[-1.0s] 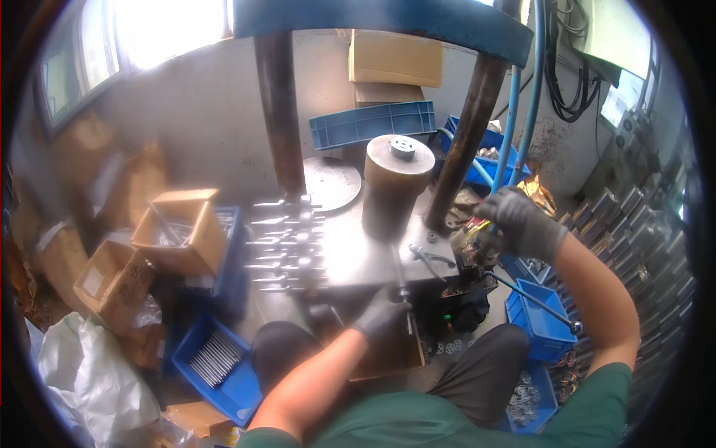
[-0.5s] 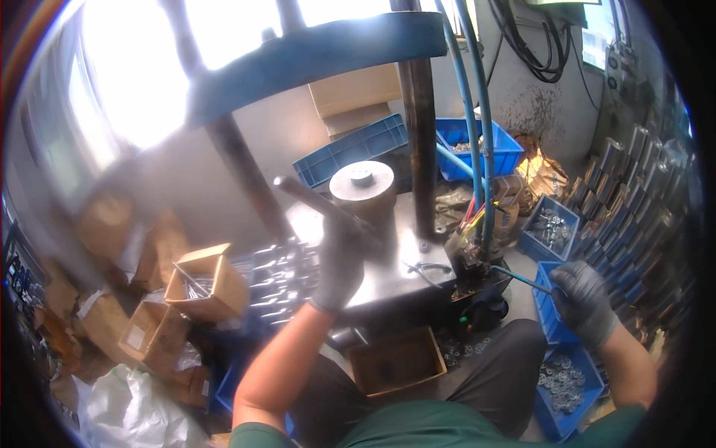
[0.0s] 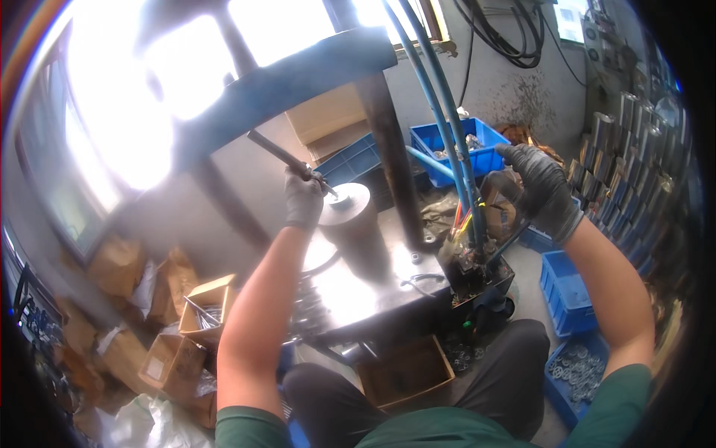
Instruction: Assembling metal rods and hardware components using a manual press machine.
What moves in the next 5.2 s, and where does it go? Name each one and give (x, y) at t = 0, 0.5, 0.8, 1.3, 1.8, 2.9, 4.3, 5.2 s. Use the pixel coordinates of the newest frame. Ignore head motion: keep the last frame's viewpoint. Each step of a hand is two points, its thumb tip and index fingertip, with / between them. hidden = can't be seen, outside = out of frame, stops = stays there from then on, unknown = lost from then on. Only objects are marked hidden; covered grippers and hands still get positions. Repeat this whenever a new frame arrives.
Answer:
metal sleeve tube: (276, 151) (303, 131) (305, 132) (307, 132) (310, 139) (307, 134) (314, 140) (391, 298)
thin metal rod: (322, 183) (332, 185) (330, 187) (330, 185) hidden hidden hidden (406, 345)
small round metal fitting: (340, 199) (340, 199) (340, 199) (340, 199) (340, 199) (340, 199) (338, 196) (410, 353)
press lever with ball knob: (509, 242) (510, 264) (517, 297) (517, 298) (514, 295) (521, 305) (511, 244) (516, 242)
left hand: (315, 174)/(305, 163) (327, 169)/(323, 161) (329, 172)/(324, 161) (332, 172)/(326, 154) (332, 177)/(331, 171) (331, 174)/(329, 168) (331, 170)/(333, 164) (398, 315)/(407, 326)
right hand: (495, 181)/(500, 147) (524, 248)/(525, 220) (541, 360)/(540, 348) (534, 354)/(539, 348) (535, 343)/(536, 328) (539, 367)/(548, 362) (528, 173)/(523, 156) (517, 182)/(515, 169)

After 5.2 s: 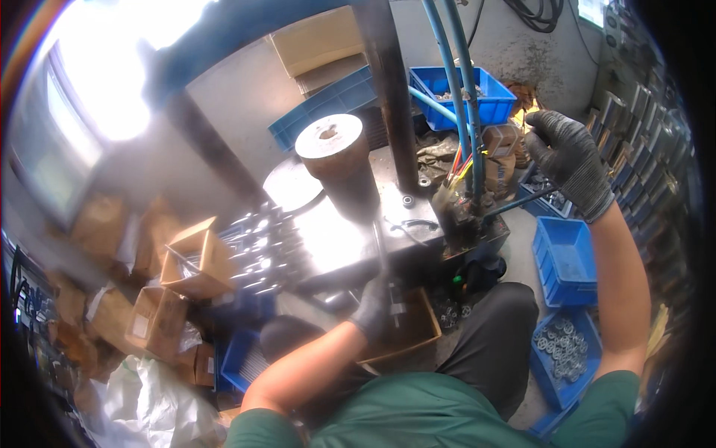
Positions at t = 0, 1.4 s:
thin metal rod: (394, 299) (268, 200)
small round metal fitting: (397, 308) (274, 196)
press lever with ball knob: (524, 200) (526, 232)
left hand: (387, 265)/(396, 278) (248, 199)/(254, 198)
right hand: (532, 135)/(530, 121) (573, 216)/(571, 200)

